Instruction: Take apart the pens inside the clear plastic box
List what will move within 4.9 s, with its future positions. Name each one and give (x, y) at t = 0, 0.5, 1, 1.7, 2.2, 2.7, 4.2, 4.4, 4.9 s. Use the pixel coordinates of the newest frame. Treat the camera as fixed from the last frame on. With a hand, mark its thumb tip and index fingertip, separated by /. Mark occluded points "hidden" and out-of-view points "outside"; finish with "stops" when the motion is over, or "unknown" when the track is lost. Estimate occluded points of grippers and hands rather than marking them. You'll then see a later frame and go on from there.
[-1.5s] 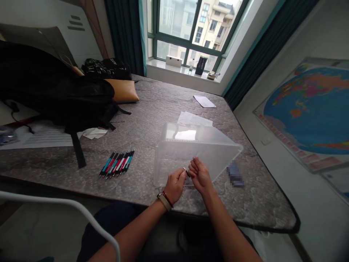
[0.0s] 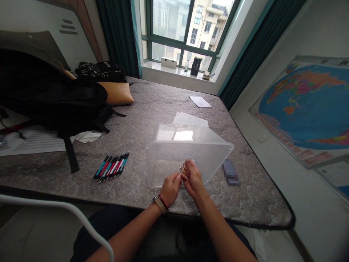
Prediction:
red pen: (181, 173) (177, 170) (171, 167) (178, 174) (179, 170) (172, 171) (176, 174) stops
black pen grip: hidden hidden (184, 172) (188, 158) (183, 160) (174, 165) (180, 169) (178, 168) (179, 172)
left hand: (181, 175)/(181, 184) (177, 171)/(176, 180) (171, 167)/(174, 174) (178, 174)/(180, 181) (177, 173)/(178, 179) (176, 173)/(175, 165) (180, 173)/(180, 171) (179, 173)/(179, 171) (181, 174)/(183, 176)
right hand: (188, 160)/(188, 166) (181, 164)/(181, 167) (185, 171)/(187, 170) (188, 161)/(187, 162) (184, 163)/(181, 162) (175, 168)/(173, 166) (182, 164)/(182, 165) (183, 165)/(178, 163) (180, 167)/(184, 171)

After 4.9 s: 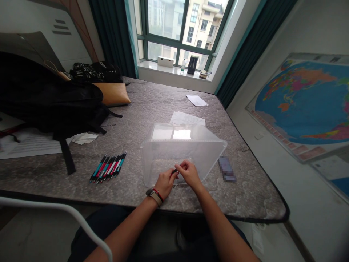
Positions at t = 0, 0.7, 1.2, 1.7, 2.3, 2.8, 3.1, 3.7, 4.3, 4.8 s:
left hand: (177, 173)/(179, 174) (170, 173)/(170, 162) (172, 174)/(170, 161) (176, 170)/(172, 160) (176, 168)/(172, 162) (177, 172)/(177, 172) (178, 173)/(176, 172) (173, 168)/(171, 170) (175, 172)/(172, 172) (173, 171)/(169, 171)
right hand: (176, 165)/(180, 169) (174, 162)/(178, 167) (176, 165)/(174, 168) (175, 166)/(173, 165) (174, 165)/(174, 165) (179, 163)/(179, 164) (180, 161)/(179, 164) (185, 163)/(187, 162) (185, 161)/(188, 162) (183, 162)/(186, 160)

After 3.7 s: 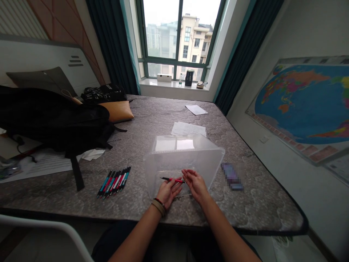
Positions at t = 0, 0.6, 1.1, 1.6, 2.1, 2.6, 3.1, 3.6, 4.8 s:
red pen: (174, 180) (176, 183) (173, 182) (171, 181) (167, 179) (174, 180) (176, 181) stops
left hand: (176, 178)/(174, 180) (178, 182)/(175, 182) (176, 181)/(172, 182) (174, 180)/(169, 181) (171, 178)/(165, 181) (177, 179)/(170, 180) (179, 181)/(172, 182) (180, 181)/(173, 181) (181, 182)/(174, 179)
right hand: (187, 173)/(190, 172) (187, 171)/(191, 172) (185, 172)/(188, 170) (184, 171)/(186, 166) (185, 207)/(185, 204) (188, 180)/(187, 180) (188, 182)/(188, 181) unknown

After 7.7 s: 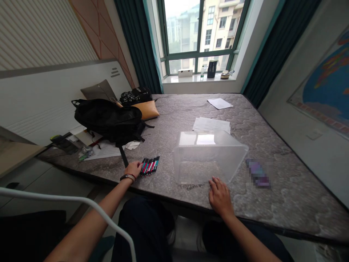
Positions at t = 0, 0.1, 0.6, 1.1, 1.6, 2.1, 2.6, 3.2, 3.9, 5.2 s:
teal pen: (156, 164) (156, 164) (156, 164) (158, 178) (196, 223) (191, 225) (195, 215) (198, 167) (198, 170) (195, 170)
left hand: (143, 164)/(141, 167) (145, 167)/(143, 168) (157, 172)/(155, 172) (161, 189)/(163, 195) (187, 243)/(188, 243) (195, 232)/(195, 219) (197, 218)/(199, 213) (198, 165)/(200, 168) (197, 169)/(197, 173) (198, 171)/(198, 171)
right hand: (212, 190)/(209, 180) (213, 190)/(209, 181) (214, 198)/(214, 185) (216, 204)/(216, 193) (205, 216)/(200, 207) (197, 222)/(193, 220) (200, 204)/(202, 217) (202, 159)/(202, 169) (203, 168)/(202, 171) (203, 166)/(203, 176)

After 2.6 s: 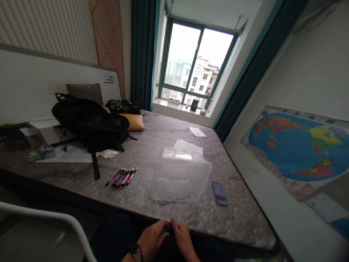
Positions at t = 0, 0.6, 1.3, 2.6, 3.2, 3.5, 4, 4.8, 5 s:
teal pen: (165, 231) (174, 181) (174, 184) (173, 184) (172, 183) (172, 185) (172, 183) (172, 182) (171, 180)
small metal pen tip: hidden hidden (177, 185) (177, 186) (178, 185) (178, 185) (178, 185) (172, 174) (172, 174)
left hand: (167, 232)/(169, 228) (175, 181)/(176, 184) (173, 184)/(172, 189) (174, 187)/(174, 186) (176, 185)/(172, 186) (176, 187)/(175, 189) (175, 185)/(175, 187) (176, 183)/(176, 185) (175, 182)/(175, 181)
right hand: (172, 217)/(171, 233) (179, 175)/(177, 185) (179, 184)/(177, 187) (179, 181)/(177, 191) (178, 181)/(177, 190) (178, 182)/(178, 191) (180, 181)/(179, 187) stops

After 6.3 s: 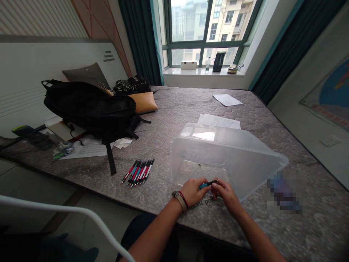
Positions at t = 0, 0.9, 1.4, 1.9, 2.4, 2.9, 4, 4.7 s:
teal pen: (205, 185) (201, 186) (202, 186) (200, 186) (200, 184) (205, 181) (207, 200) (207, 185)
black pen grip: (213, 182) (213, 186) (216, 187) (223, 180) (225, 179) (229, 176) (208, 173) (208, 173)
left hand: (211, 188)/(210, 189) (208, 188)/(207, 190) (208, 189)/(205, 192) (205, 187)/(206, 193) (207, 186)/(209, 186) (208, 182)/(209, 188) (217, 203)/(213, 212) (211, 184)/(208, 195)
right hand: (212, 182)/(214, 190) (210, 184)/(211, 185) (210, 186)/(212, 184) (216, 180)/(216, 176) (220, 178)/(217, 172) (225, 176)/(222, 172) (214, 174)/(208, 174) (220, 172)/(216, 173)

